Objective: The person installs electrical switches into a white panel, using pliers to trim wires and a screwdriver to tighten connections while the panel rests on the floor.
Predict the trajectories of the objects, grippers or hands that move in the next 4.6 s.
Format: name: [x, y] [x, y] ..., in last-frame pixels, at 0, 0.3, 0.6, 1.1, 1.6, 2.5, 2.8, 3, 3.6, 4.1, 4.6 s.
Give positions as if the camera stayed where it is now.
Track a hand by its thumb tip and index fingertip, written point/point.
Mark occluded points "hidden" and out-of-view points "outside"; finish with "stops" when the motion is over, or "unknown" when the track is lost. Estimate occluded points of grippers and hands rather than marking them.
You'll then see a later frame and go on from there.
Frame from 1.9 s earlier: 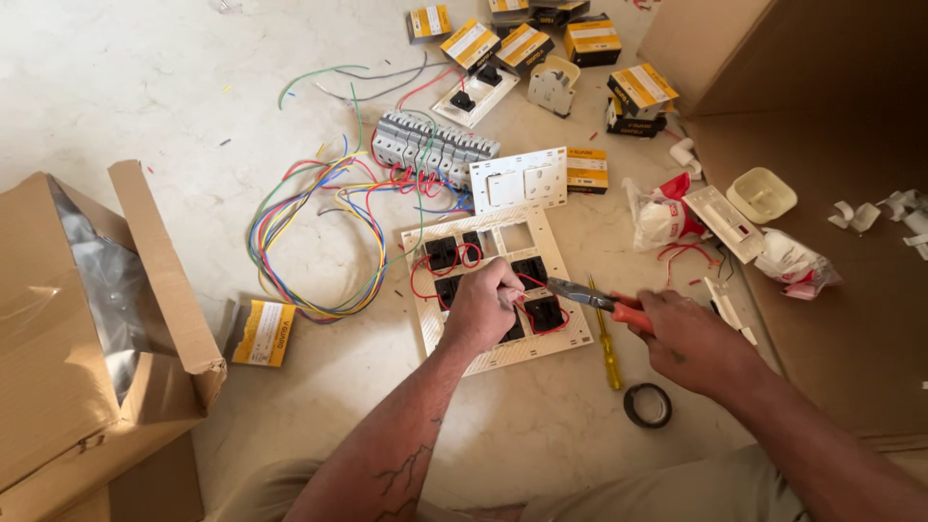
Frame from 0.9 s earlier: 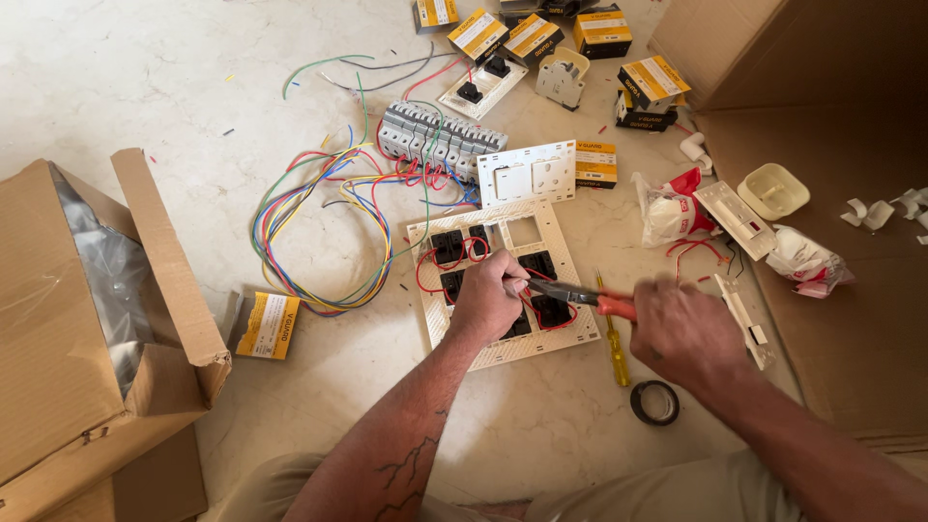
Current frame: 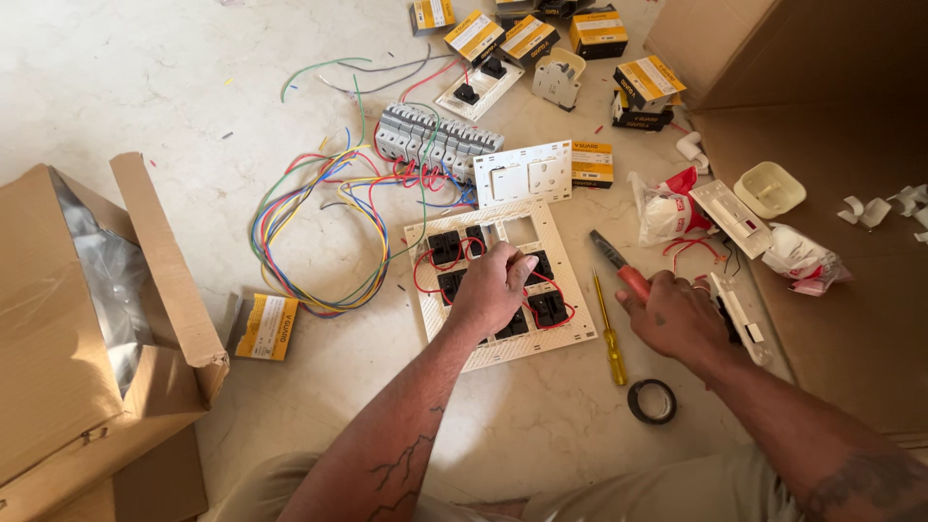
red-handled pliers: [631, 277] [619, 267] [654, 311] stops
yellow screwdriver: [609, 335] [609, 335] [632, 321] [565, 298] [531, 285] [548, 293] [545, 305] [544, 305] [537, 290] [531, 280] [537, 274]
short red wire: [539, 277] [543, 273] [532, 272] [512, 278] [513, 277] hidden hidden hidden hidden hidden hidden
left hand: [532, 261]/[517, 266] [532, 264]/[523, 229] [523, 263]/[511, 245] [489, 283]/[495, 271] [504, 281]/[505, 274] [509, 288]/[525, 273] [503, 304]/[512, 276] [503, 303]/[503, 272] [522, 280]/[522, 265] [505, 291]/[496, 281] [525, 291]/[530, 268]
right hand: [619, 290]/[659, 288] [614, 309]/[650, 281] [629, 350]/[626, 329] [573, 283]/[577, 258] [532, 294]/[539, 269] [547, 299]/[521, 272] [549, 299]/[514, 273] [534, 293]/[510, 269] [511, 276]/[514, 250] [499, 289]/[504, 259] [514, 274]/[515, 249]

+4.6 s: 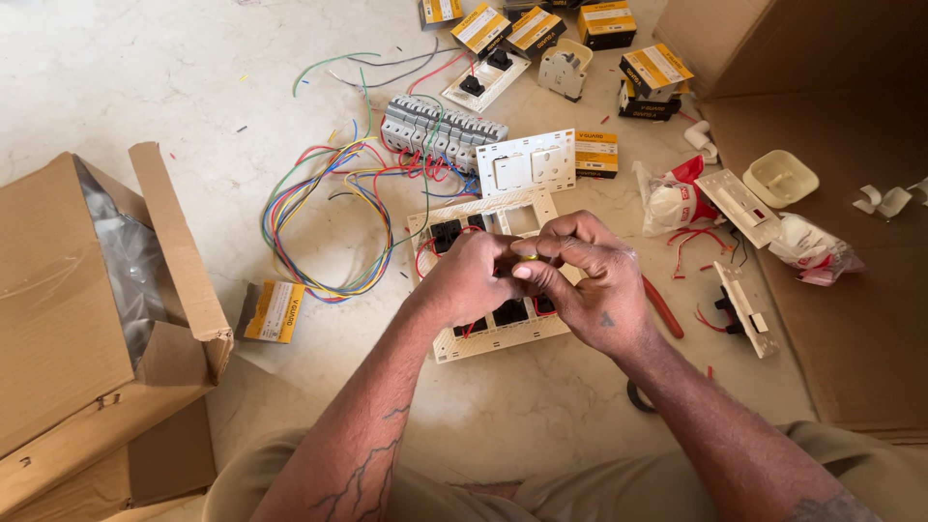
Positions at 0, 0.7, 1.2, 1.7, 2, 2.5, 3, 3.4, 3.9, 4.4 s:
yellow screwdriver: [528, 260] [536, 264] [544, 255] [546, 268] [546, 262] [541, 260] [535, 262] [520, 239] [504, 214] [506, 257]
left hand: [533, 290]/[539, 267] [554, 290]/[541, 248] [550, 282]/[524, 255] [547, 284]/[529, 259] [543, 278]/[548, 255] [549, 286]/[548, 252] [549, 295]/[525, 260] [544, 286]/[515, 261] [527, 236]/[529, 227] [504, 277]/[491, 263]
right hand: [520, 272]/[521, 246] [535, 263]/[532, 237] [530, 271]/[536, 244] [523, 283]/[531, 251] [547, 255]/[542, 231] [543, 254]/[539, 233] [535, 263]/[533, 237] [530, 264]/[531, 243] [562, 238]/[562, 210] [548, 281]/[537, 262]

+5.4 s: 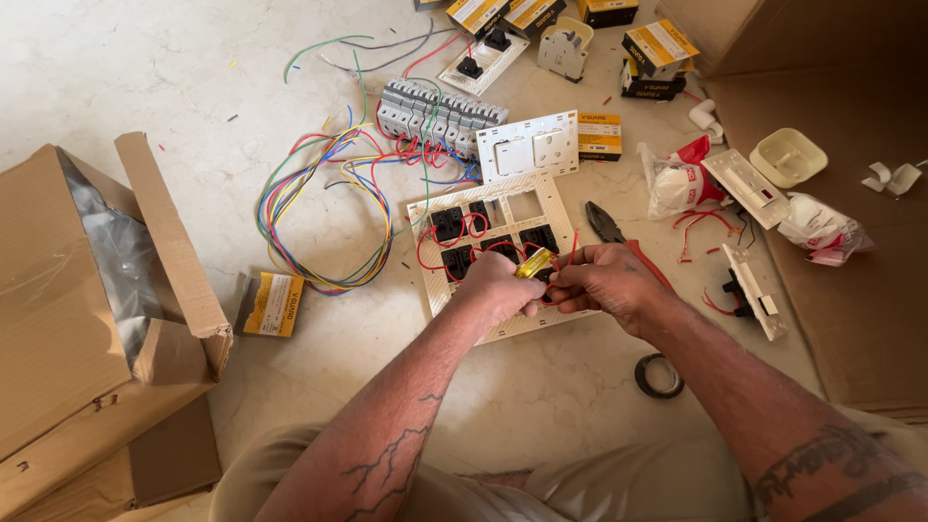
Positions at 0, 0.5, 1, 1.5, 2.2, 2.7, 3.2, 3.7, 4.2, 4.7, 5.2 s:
yellow screwdriver: [532, 265] [534, 267] [510, 243] [515, 263] [525, 245] [522, 265] [521, 275] [533, 271] [537, 271] [542, 271] [535, 276]
short red wire: [567, 258] [557, 278] [531, 263] [531, 271] [532, 279] [535, 281] [536, 277] [542, 261] [539, 253] stops
left hand: [537, 292]/[526, 306] [530, 296]/[513, 291] [517, 258]/[497, 265] [517, 284]/[506, 273] [536, 265]/[514, 247] [532, 294]/[514, 273] [508, 304]/[510, 286] [531, 301]/[531, 277] [544, 295]/[533, 280] stops
right hand: [557, 276]/[556, 274] [547, 288]/[551, 284] [541, 283]/[546, 274] [541, 283]/[539, 273] [535, 284]/[543, 273] [537, 277]/[546, 265] [545, 282]/[547, 275] [561, 273]/[566, 269] [559, 271]/[560, 267] [555, 278]/[560, 245] [552, 276]/[534, 263]

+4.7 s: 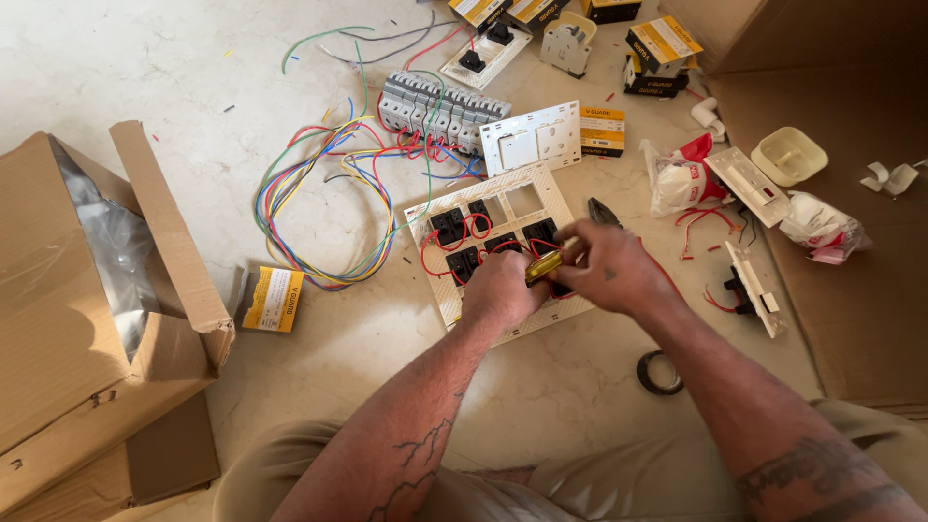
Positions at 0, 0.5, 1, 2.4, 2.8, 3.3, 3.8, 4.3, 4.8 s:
yellow screwdriver: [542, 267] [537, 272] [570, 231] [565, 225] [558, 232] [535, 243] [549, 239] [580, 224] [567, 229]
short red wire: [538, 246] [537, 247] [537, 248] [533, 247] [530, 250] [530, 254] [529, 258] [529, 262] [524, 267]
left hand: [549, 289]/[534, 276] [545, 292]/[535, 276] [545, 290]/[523, 284] [539, 291]/[528, 281] [536, 290]/[524, 285] [532, 291]/[517, 275] [535, 293]/[521, 289] [533, 286]/[533, 279] [526, 286]/[517, 275]
right hand: [556, 274]/[561, 241] [553, 272]/[535, 259] [591, 220]/[590, 205] [551, 233]/[565, 203] [545, 242]/[557, 214] [514, 260]/[512, 206] [527, 257]/[542, 213] [563, 226]/[579, 172] [547, 234]/[565, 186]

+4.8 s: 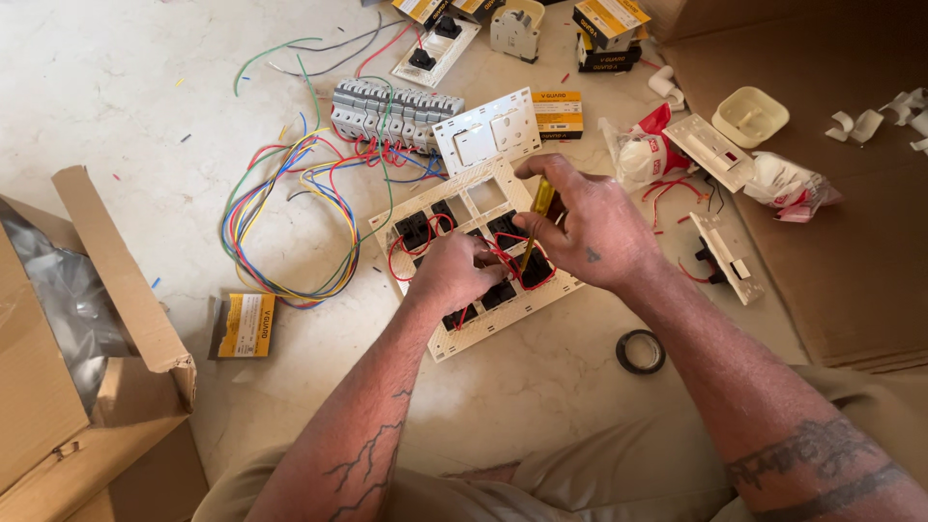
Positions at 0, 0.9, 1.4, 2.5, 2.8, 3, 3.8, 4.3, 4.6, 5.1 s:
left hand: [508, 275]/[499, 265] [520, 279]/[518, 264] [516, 268]/[514, 260] [503, 275]/[513, 249] [501, 269]/[514, 246] [502, 265]/[515, 249] [500, 274]/[513, 260] [503, 270]/[511, 262] [501, 271]/[512, 266] [506, 267]/[518, 252]
right hand: [517, 222]/[529, 172] [522, 228]/[535, 180] [525, 231]/[538, 185] [518, 232]/[538, 193] [509, 238]/[530, 205] [511, 239]/[534, 206] [512, 242]/[534, 206] [511, 238]/[536, 207] [521, 231]/[543, 203] [520, 230]/[546, 202]

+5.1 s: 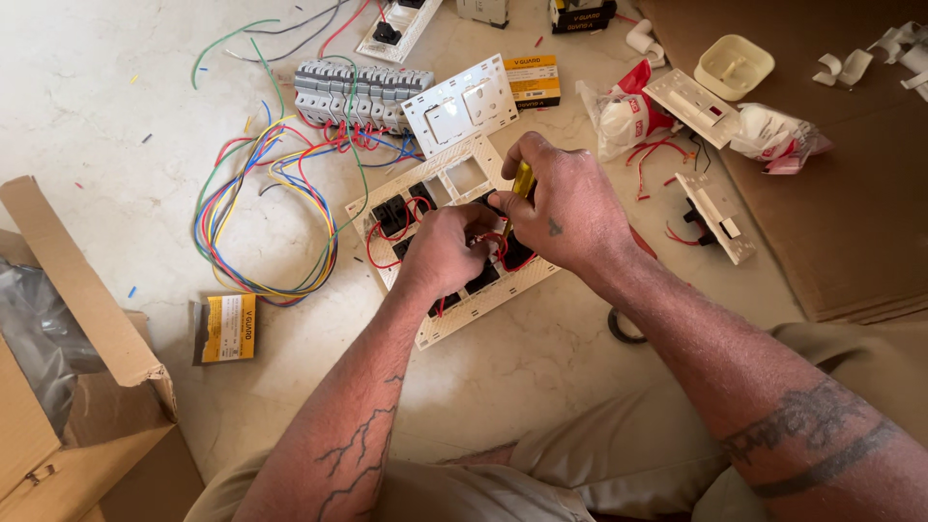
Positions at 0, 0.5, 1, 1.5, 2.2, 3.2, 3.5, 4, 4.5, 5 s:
yellow screwdriver: [518, 193] [518, 191] [525, 196] [523, 193] [515, 205] [511, 202] [508, 203] [518, 201] [539, 197] [522, 204]
left hand: [486, 242]/[497, 225] [484, 238]/[495, 231] [479, 246]/[495, 238] [483, 245]/[492, 239] [486, 249]/[495, 238] [484, 247]/[499, 220] [478, 252]/[482, 241] [478, 247]/[498, 226] [480, 248]/[503, 205] [489, 244]/[495, 235]
right hand: [494, 202]/[519, 171] [494, 199]/[519, 166] [501, 202]/[528, 170] [500, 199]/[526, 168] [498, 213]/[513, 188] [498, 214]/[508, 192] [491, 218]/[504, 191] [519, 205]/[518, 191] [529, 192]/[543, 176] [518, 200]/[529, 183]

